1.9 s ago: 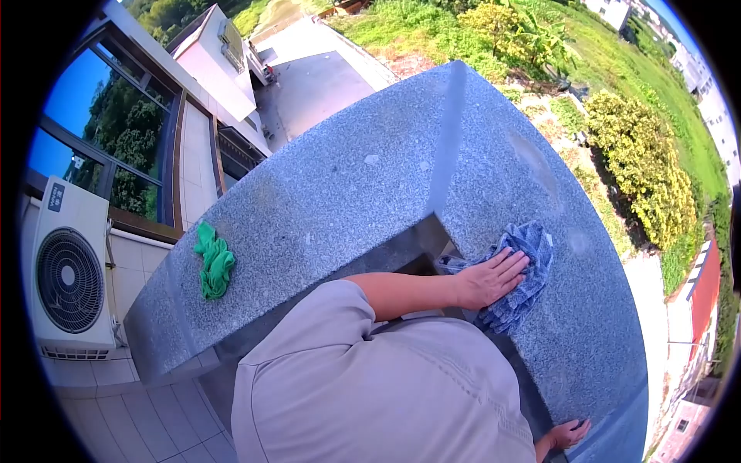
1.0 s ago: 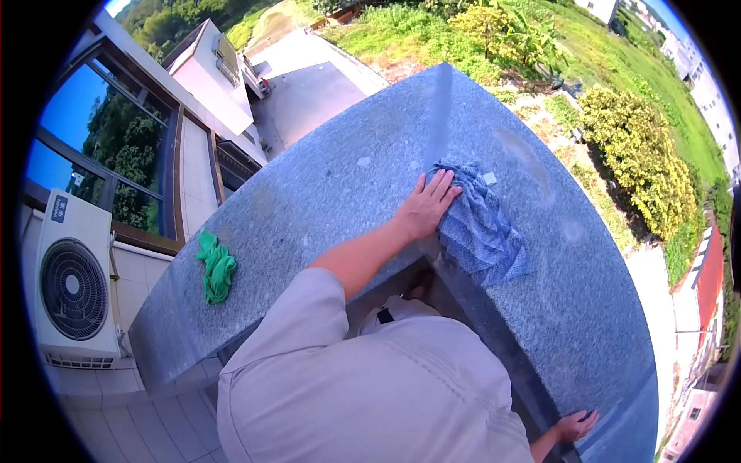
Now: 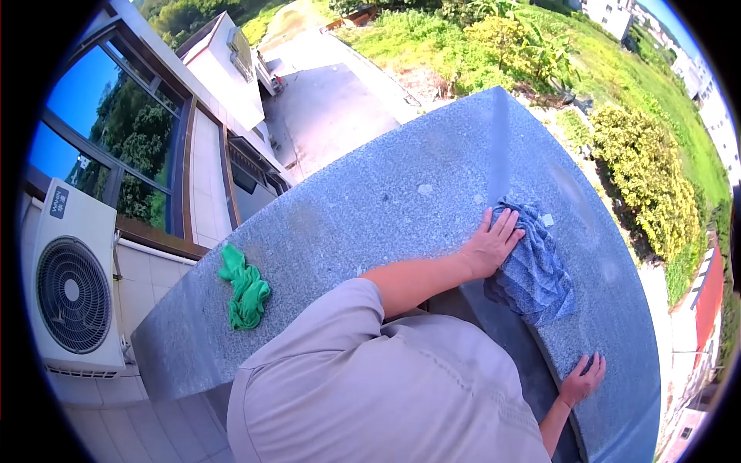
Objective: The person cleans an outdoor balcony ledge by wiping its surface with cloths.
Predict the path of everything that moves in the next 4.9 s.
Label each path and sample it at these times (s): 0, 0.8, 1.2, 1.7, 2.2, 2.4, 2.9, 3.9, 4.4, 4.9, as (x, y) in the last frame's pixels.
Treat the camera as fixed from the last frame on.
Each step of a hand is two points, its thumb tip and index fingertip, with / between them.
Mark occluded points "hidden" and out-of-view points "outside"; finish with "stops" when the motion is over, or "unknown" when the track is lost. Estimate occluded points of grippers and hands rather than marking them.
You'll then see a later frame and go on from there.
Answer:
left hand: (503, 250)/(520, 227) (503, 257)/(522, 232) (502, 256)/(522, 231) (501, 256)/(521, 231) (499, 259)/(523, 236) (500, 263)/(523, 238) (344, 196)/(293, 115) (316, 429)/outside (463, 127)/(466, 111) (450, 183)/(449, 179)

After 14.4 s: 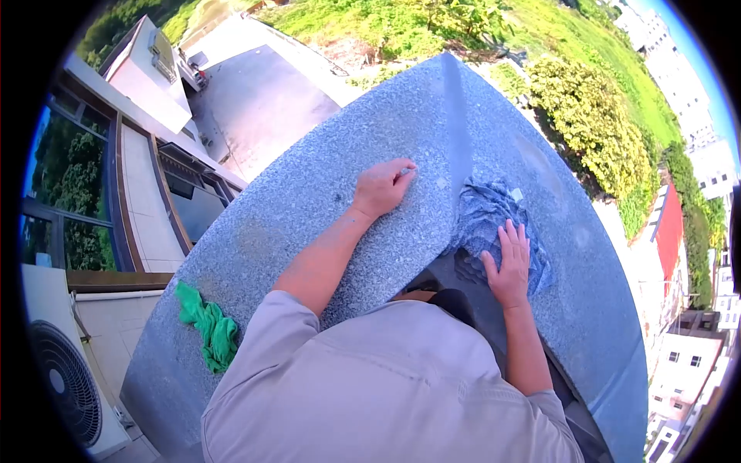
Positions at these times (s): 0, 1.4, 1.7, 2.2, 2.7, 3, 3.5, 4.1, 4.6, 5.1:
blue patterned cloth: (499, 235) (486, 209) (483, 206) (478, 203) (472, 207) (467, 182) (440, 92) (437, 144) (420, 194) (421, 192)
left hand: (410, 175)/(411, 167) (428, 246)/(430, 225) (362, 314)/(358, 296) (209, 324)/(182, 316) (212, 321)/(198, 315) (210, 322)/(198, 316) (206, 324)/(198, 320) (207, 323)/(197, 318) (210, 323)/(188, 319) (210, 324)/(199, 318)
right hand: (483, 254)/(501, 227) (462, 206)/(468, 168) (464, 207)/(469, 171) (460, 200)/(470, 175) (447, 216)/(464, 184) (443, 179)/(454, 158) (414, 82)/(423, 69) (414, 146)/(422, 124) (394, 199)/(409, 174) (393, 193)/(408, 165)

